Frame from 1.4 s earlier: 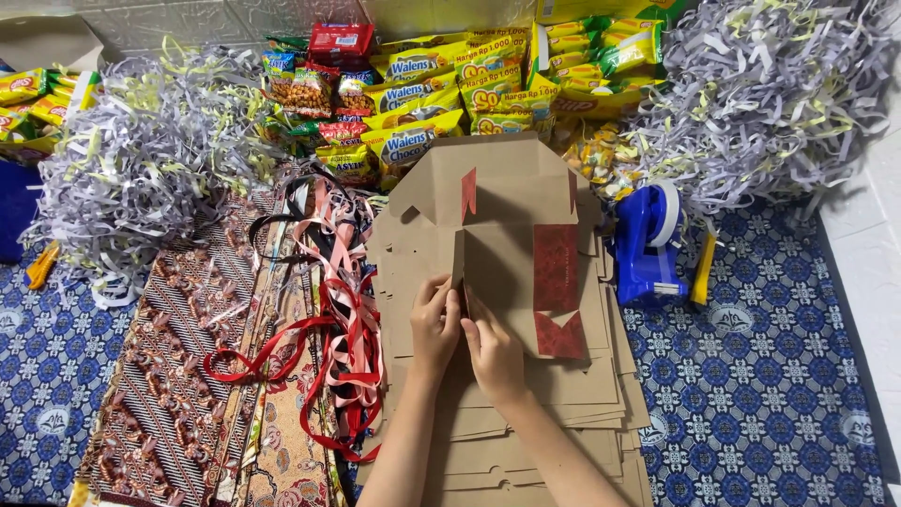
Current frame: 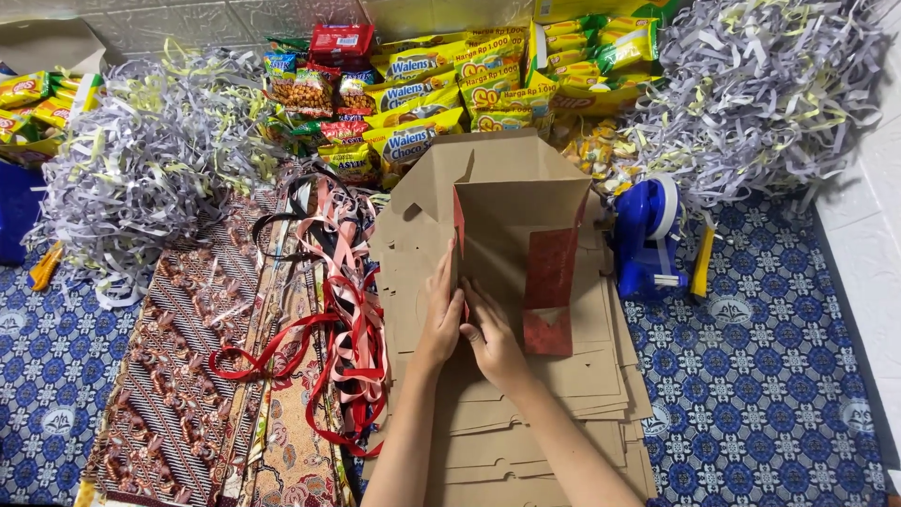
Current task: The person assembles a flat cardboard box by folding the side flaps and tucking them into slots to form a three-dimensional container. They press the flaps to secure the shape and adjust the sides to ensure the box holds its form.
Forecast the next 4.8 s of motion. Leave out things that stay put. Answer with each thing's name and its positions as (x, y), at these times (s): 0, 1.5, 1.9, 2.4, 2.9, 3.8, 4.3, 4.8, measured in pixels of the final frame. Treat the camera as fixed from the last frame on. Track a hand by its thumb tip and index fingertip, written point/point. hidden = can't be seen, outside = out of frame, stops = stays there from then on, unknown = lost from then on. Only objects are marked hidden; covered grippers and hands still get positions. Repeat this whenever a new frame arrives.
left hand: (457, 291)/(454, 248) (462, 217)/(443, 179) (455, 282)/(444, 249) (463, 291)/(457, 254) (474, 293)/(460, 250) (472, 292)/(462, 250) (462, 286)/(455, 249) (462, 285)/(456, 249)
right hand: (457, 327)/(461, 289) (474, 347)/(477, 330) (471, 304)/(474, 285) (476, 339)/(468, 319) (491, 326)/(483, 307) (569, 302)/(556, 280) (552, 316)/(588, 256) (595, 308)/(617, 275)

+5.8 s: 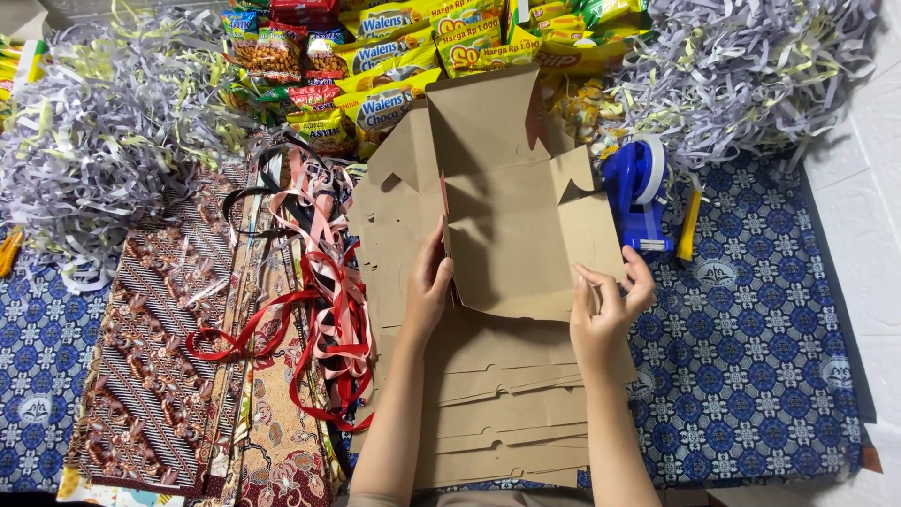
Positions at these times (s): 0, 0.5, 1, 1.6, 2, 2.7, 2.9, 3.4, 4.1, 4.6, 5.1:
left hand: (448, 258)/(442, 222) (449, 258)/(443, 223) (450, 258)/(444, 222) (450, 257)/(444, 221) (450, 257)/(445, 221) (450, 256)/(445, 220) (447, 256)/(444, 222) (448, 263)/(434, 224) (444, 261)/(433, 225) (424, 254)/(419, 213) (429, 252)/(423, 212)
right hand: (584, 276)/(579, 272) (604, 261)/(607, 242) (593, 258)/(602, 249) (599, 258)/(604, 249) (587, 258)/(600, 255) (589, 256)/(589, 247) (585, 253)/(584, 248) (566, 253)/(577, 237) (441, 211)/(441, 177) (448, 246)/(457, 224) (432, 251)/(444, 238)

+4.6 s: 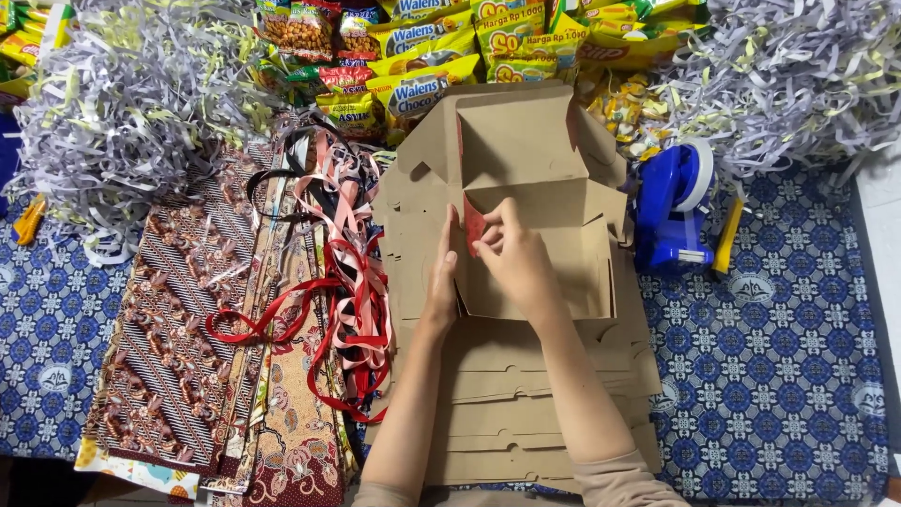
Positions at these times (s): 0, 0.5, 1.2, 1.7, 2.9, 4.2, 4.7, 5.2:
right hand: (478, 246)/(489, 223) (461, 249)/(475, 237) (468, 241)/(479, 240) (474, 239)/(482, 237) (476, 281)/(479, 283) (603, 234)/(612, 194) (610, 220)/(584, 186) (615, 219)/(572, 206)

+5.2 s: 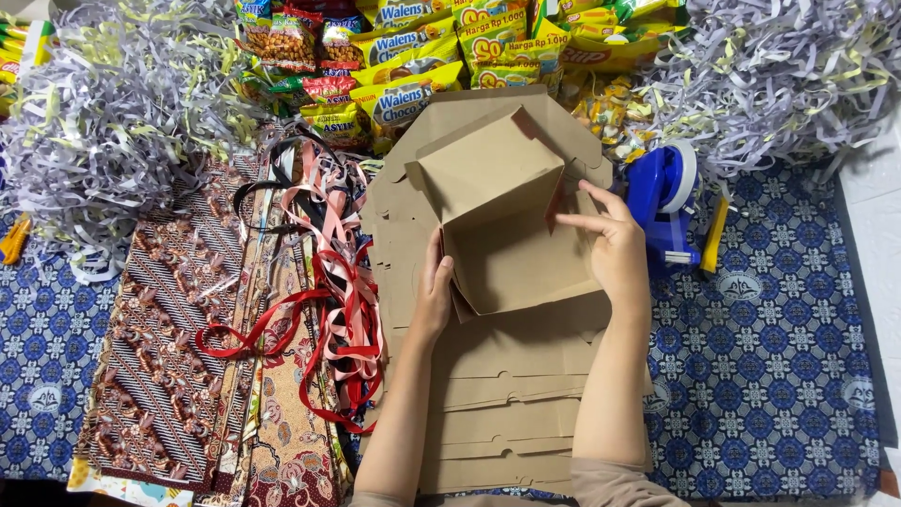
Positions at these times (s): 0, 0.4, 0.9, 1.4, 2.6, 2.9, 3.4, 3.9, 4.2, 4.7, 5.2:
brown cardboard box with red exterior: (511, 223) (511, 223) (511, 223) (497, 224) (487, 225) (489, 224) (491, 225) stops
left hand: (446, 259)/(438, 229) (450, 257)/(440, 223) (448, 256)/(438, 223) (427, 255)/(421, 228) unknown
right hand: (600, 223)/(557, 211) (556, 224)/(592, 172) (602, 223)/(583, 174) (598, 226)/(569, 183) (569, 229)/(547, 196) (564, 228)/(547, 196) (553, 211)/(561, 193) (561, 225)/(563, 191) (559, 222)/(561, 196) (553, 227)/(562, 194) (561, 231)/(560, 180)

